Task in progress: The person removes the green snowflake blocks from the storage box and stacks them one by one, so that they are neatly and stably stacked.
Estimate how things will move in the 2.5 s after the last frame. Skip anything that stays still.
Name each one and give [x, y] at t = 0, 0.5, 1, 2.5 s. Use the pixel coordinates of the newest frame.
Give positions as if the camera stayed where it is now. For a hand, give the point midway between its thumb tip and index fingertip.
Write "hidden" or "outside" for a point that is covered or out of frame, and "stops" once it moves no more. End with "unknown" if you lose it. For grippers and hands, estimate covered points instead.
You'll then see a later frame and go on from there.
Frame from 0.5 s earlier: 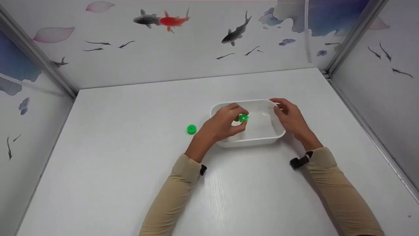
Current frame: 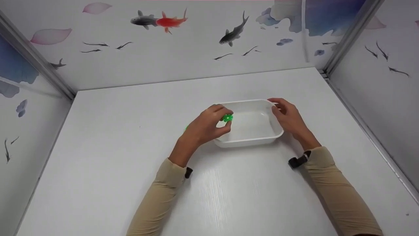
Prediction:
green snowflake block: [228, 118] [207, 119] [195, 122] [190, 129]
left hand: [233, 120] [213, 121] [202, 123] [197, 131]

